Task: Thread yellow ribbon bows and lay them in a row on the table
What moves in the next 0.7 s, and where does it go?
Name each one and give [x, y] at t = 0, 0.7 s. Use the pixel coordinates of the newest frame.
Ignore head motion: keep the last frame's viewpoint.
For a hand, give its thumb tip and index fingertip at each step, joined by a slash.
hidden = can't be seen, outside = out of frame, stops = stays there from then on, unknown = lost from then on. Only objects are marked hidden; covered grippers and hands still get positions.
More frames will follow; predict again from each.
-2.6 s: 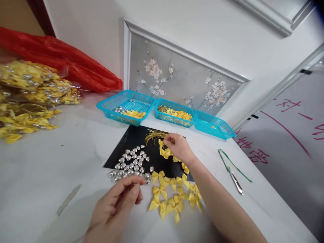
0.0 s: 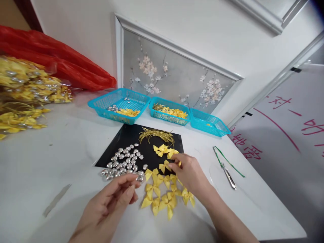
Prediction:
right hand: [171, 163]/[169, 164] [163, 147]/[159, 149]

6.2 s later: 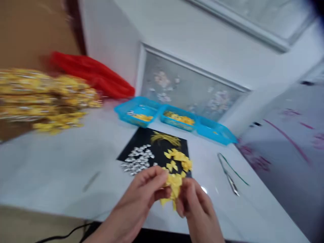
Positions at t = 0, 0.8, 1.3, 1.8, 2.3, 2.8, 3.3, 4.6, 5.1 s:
yellow ribbon bow: [174, 182] [215, 176] [194, 169] [190, 162] [191, 153] [184, 169] [176, 190] [174, 193] [173, 189]
left hand: [173, 171]/[172, 183] [167, 165]/[163, 169] [168, 171]/[161, 174] [165, 171]/[161, 179] [162, 173]/[161, 184] [167, 175]/[165, 174] [172, 188]/[174, 190] [167, 180]/[170, 184] [173, 182]/[169, 196]
right hand: [193, 183]/[178, 191] [222, 177]/[219, 187] [196, 166]/[199, 173] [196, 164]/[187, 158] [195, 148]/[195, 151] [191, 171]/[189, 171] [184, 189]/[181, 195] [179, 187]/[176, 193] [174, 196]/[171, 194]

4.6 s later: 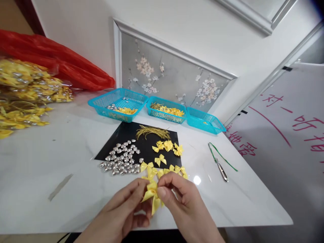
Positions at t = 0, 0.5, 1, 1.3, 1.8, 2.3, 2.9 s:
yellow ribbon bow: [153, 194] [152, 190] [157, 195] [156, 197] [172, 158] stops
left hand: [143, 181]/[149, 184] [150, 183]/[147, 198] [153, 186]/[148, 205] [153, 186]/[148, 203] [138, 172]/[141, 175] [135, 175]/[136, 176] [137, 176]/[140, 179]
right hand: [157, 187]/[155, 193] [151, 198]/[149, 196] [163, 188]/[161, 197] [161, 186]/[162, 203] [173, 152]/[180, 162] [180, 145]/[183, 150] [176, 150]/[178, 151]

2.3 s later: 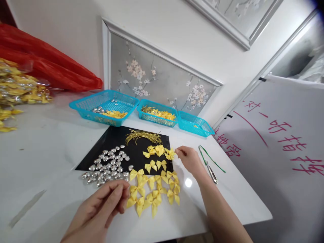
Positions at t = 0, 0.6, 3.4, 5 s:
yellow ribbon bow: [170, 155] [171, 154] [150, 229] [142, 211]
left hand: [124, 187]/[126, 188] [126, 188]/[129, 191] [126, 219]/[134, 207] [133, 194]/[136, 190]
right hand: [173, 150]/[175, 155] [168, 155]/[171, 156] [169, 235]/[159, 238] [154, 198]/[152, 223]

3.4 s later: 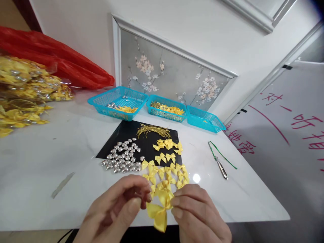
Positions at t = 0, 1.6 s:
yellow ribbon bow: [161, 208] [153, 194]
left hand: [140, 198]/[146, 189] [145, 178]/[148, 176]
right hand: [179, 213]/[170, 215] [164, 183]/[163, 205]

